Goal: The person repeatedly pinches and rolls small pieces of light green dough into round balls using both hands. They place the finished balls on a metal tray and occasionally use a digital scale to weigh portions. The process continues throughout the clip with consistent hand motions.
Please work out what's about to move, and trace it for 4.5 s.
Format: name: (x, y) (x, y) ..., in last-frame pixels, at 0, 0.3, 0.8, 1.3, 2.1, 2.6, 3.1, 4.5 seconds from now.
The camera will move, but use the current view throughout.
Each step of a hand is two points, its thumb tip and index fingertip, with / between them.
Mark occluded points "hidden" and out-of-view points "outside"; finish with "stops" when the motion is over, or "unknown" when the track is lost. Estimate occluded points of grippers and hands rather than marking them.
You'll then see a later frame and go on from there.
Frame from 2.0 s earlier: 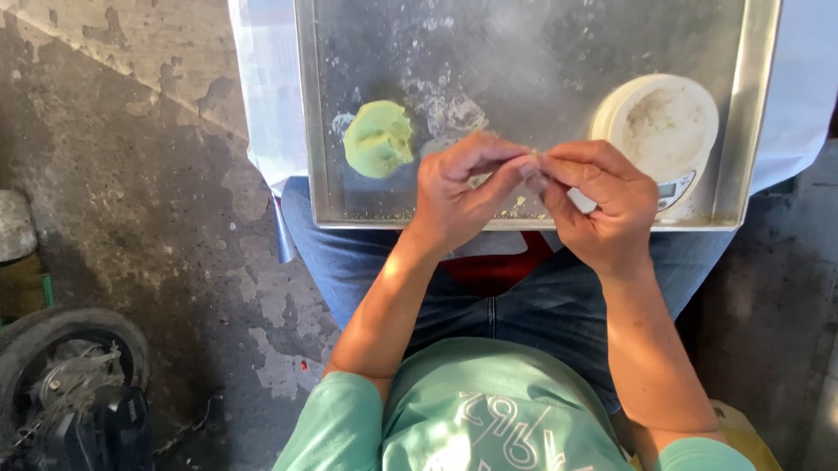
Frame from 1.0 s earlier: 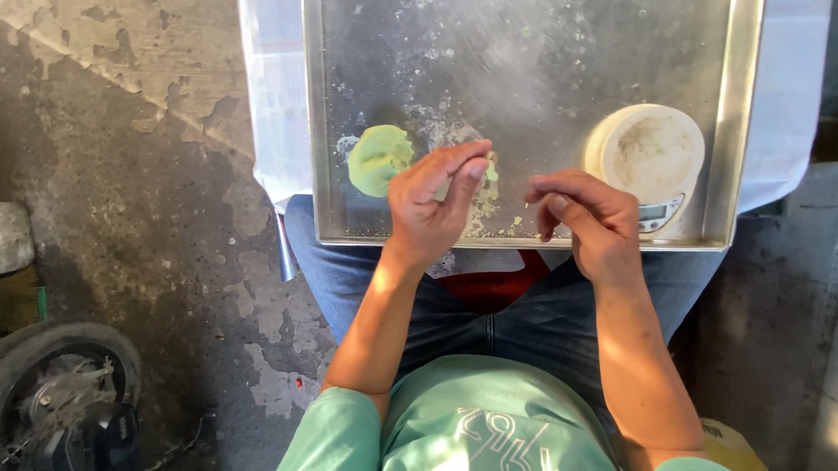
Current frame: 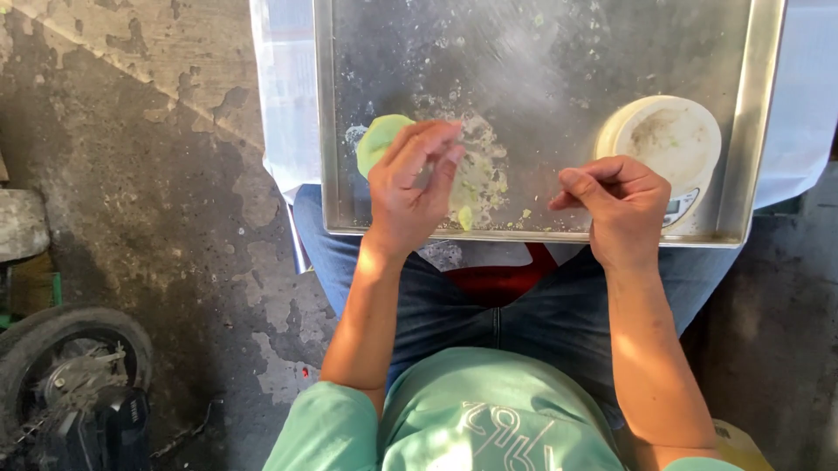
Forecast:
small piece of light green dough: (465, 217) (485, 204) (522, 179) (538, 176) (547, 172) (537, 176) (540, 174) (504, 208)
left hand: (457, 148)/(459, 129) (482, 219)/(464, 201) (516, 184)/(516, 172) (522, 182)/(523, 156) (515, 185)/(515, 168) (524, 178)/(531, 172) (531, 180)/(530, 176) (479, 179)/(490, 95)
right hand: (565, 172)/(576, 175) (547, 169)/(540, 175) (541, 182)/(529, 174) (545, 170)/(535, 160) (561, 162)/(552, 161) (542, 178)/(543, 172) (544, 180)/(549, 170) (518, 215)/(521, 196)

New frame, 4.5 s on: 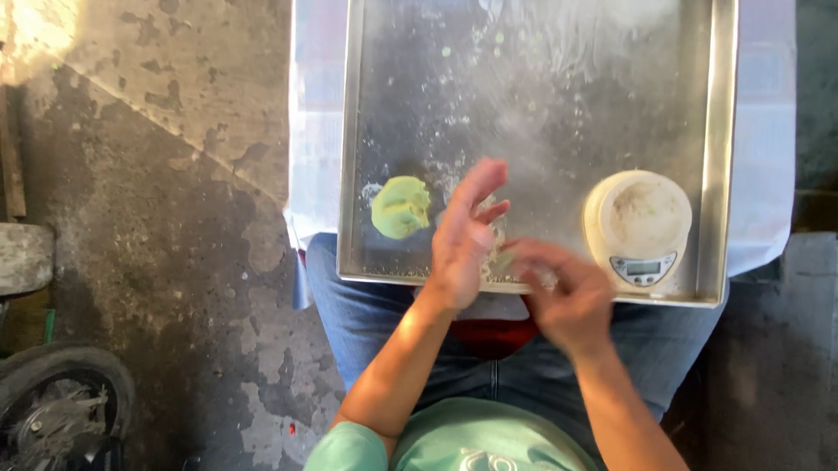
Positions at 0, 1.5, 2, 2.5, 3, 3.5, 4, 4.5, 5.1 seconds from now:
small piece of light green dough: (503, 258) hidden hidden (525, 259) (514, 226) (516, 231) (396, 211) (387, 199) (471, 222)
left hand: (482, 231)/(491, 164) (421, 238)/(511, 174) (457, 223)/(526, 175) (463, 208)/(542, 185) (445, 197)/(510, 160) (404, 223)/(404, 219) (411, 215)/(404, 193) (401, 204)/(393, 182) (493, 244)/(476, 199)
right hand: (515, 266)/(517, 249) (465, 397)/(464, 269) (467, 392)/(467, 263) (533, 301)/(568, 152) (511, 235)/(522, 214) (519, 238)/(527, 218) (435, 234)/(438, 222) (417, 228)/(431, 228) (502, 248)/(488, 235)

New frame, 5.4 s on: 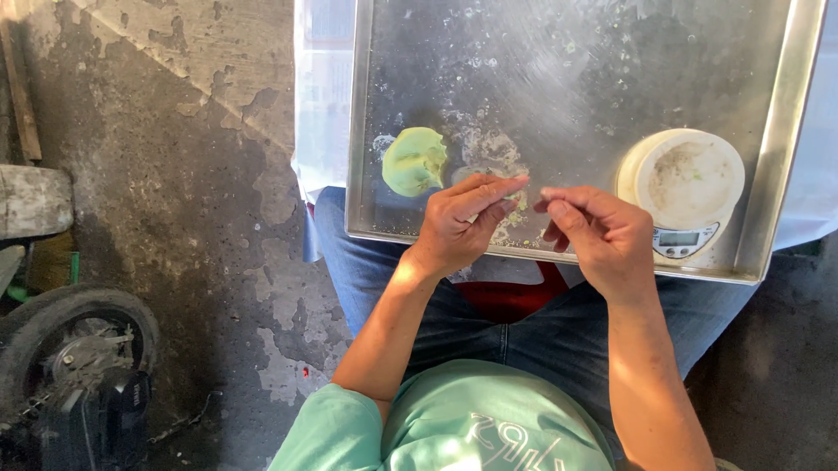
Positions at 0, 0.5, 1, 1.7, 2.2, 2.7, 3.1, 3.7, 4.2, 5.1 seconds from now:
small piece of light green dough: (506, 193) (528, 210) (535, 195) (537, 198) (536, 200) (540, 205) (534, 201) (535, 205) stops
left hand: (518, 200)/(526, 182) (536, 223)/(527, 204) (531, 205)/(533, 200) (530, 203)/(535, 184) (526, 200)/(536, 183) (530, 205)/(541, 187) stops
right hand: (555, 207)/(544, 195) (541, 200)/(539, 208) (546, 195)/(546, 198) (544, 209)/(549, 198) (538, 211)/(547, 201) (538, 215)/(553, 202) (537, 216)/(547, 210) (543, 214)/(550, 202) (552, 205)/(548, 202) (555, 206)/(548, 198)

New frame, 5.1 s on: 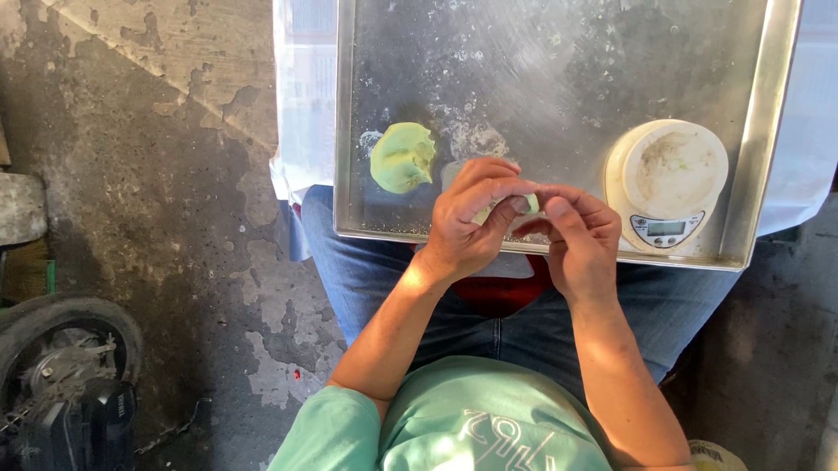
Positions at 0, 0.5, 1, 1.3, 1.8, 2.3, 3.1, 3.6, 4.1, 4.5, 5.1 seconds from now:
left hand: (526, 196)/(532, 185) (527, 198)/(531, 187) (525, 198)/(535, 182) (524, 200)/(532, 189) (522, 195)/(532, 182) (522, 196)/(537, 184) (523, 201)/(532, 186) (519, 198)/(533, 183) (525, 200)/(529, 190) (524, 200)/(530, 192) (521, 215)/(512, 168)
right hand: (547, 200)/(540, 192) (541, 207)/(538, 198) (532, 207)/(533, 201) (542, 204)/(536, 202) (533, 205)/(535, 197) (536, 206)/(539, 197) (537, 206)/(539, 198) (532, 207)/(537, 197) (534, 207)/(535, 194) (535, 205)/(537, 199) (531, 209)/(537, 209)

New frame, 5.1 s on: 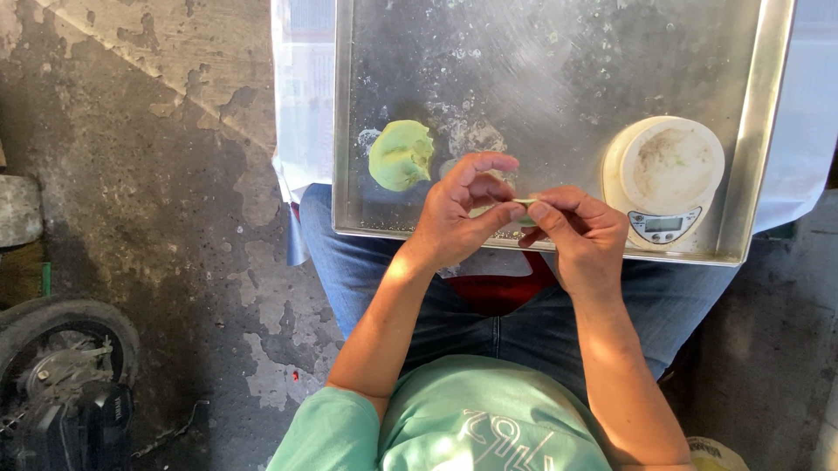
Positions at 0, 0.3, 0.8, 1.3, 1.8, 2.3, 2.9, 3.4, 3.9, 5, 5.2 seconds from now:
small piece of light green dough: (525, 209) (531, 201) (533, 201) (531, 198) (536, 195) (540, 198) (538, 199) (542, 199) (531, 208) (530, 203) (531, 201)
left hand: (520, 211)/(512, 164) (531, 203)/(529, 186) (527, 200)/(524, 183) (536, 203)/(535, 182) (536, 208)/(527, 175) (532, 205)/(528, 174) (534, 202)/(533, 181) (524, 194)/(522, 171) (532, 198)/(530, 185) (528, 198)/(531, 186) (526, 200)/(527, 187)
right hand: (530, 205)/(537, 205) (542, 199)/(541, 199) (542, 199)/(540, 195) (541, 198)/(539, 202) (554, 195)/(552, 186) (551, 198)/(557, 188) (553, 197)/(554, 189) (571, 188)/(555, 188) (540, 201)/(540, 196) (545, 198)/(549, 191) (546, 195)/(552, 189)

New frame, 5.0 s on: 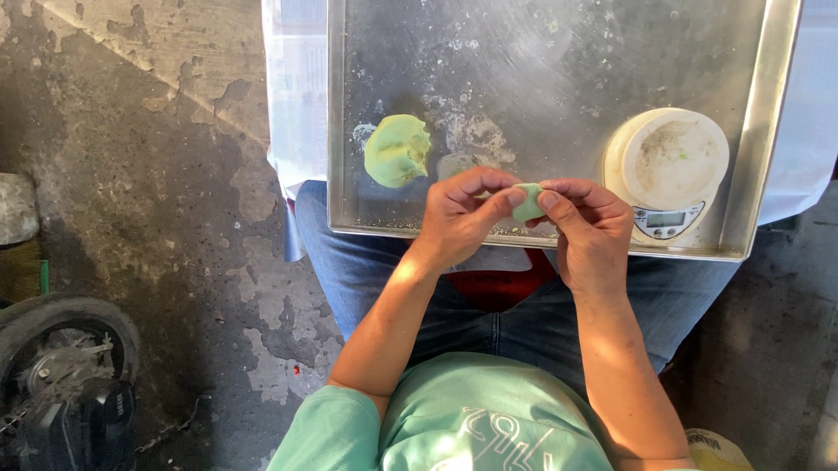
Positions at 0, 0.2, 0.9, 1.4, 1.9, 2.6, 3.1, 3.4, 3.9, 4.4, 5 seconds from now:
left hand: (526, 196)/(529, 184) (523, 198)/(525, 185) (525, 202)/(520, 169) (523, 206)/(512, 153) (526, 196)/(523, 183) (524, 202)/(522, 168) (523, 197)/(523, 187) (517, 190)/(521, 182) (519, 203)/(519, 189) (515, 191)/(515, 176) (515, 192)/(516, 167)
right hand: (544, 195)/(548, 188) (544, 193)/(550, 186) (561, 189)/(565, 164) (529, 198)/(540, 182) (542, 197)/(554, 184) (537, 195)/(546, 185) (530, 199)/(538, 191) (535, 199)/(539, 192) (540, 200)/(545, 190) (544, 194)/(545, 187) (553, 192)/(547, 173)

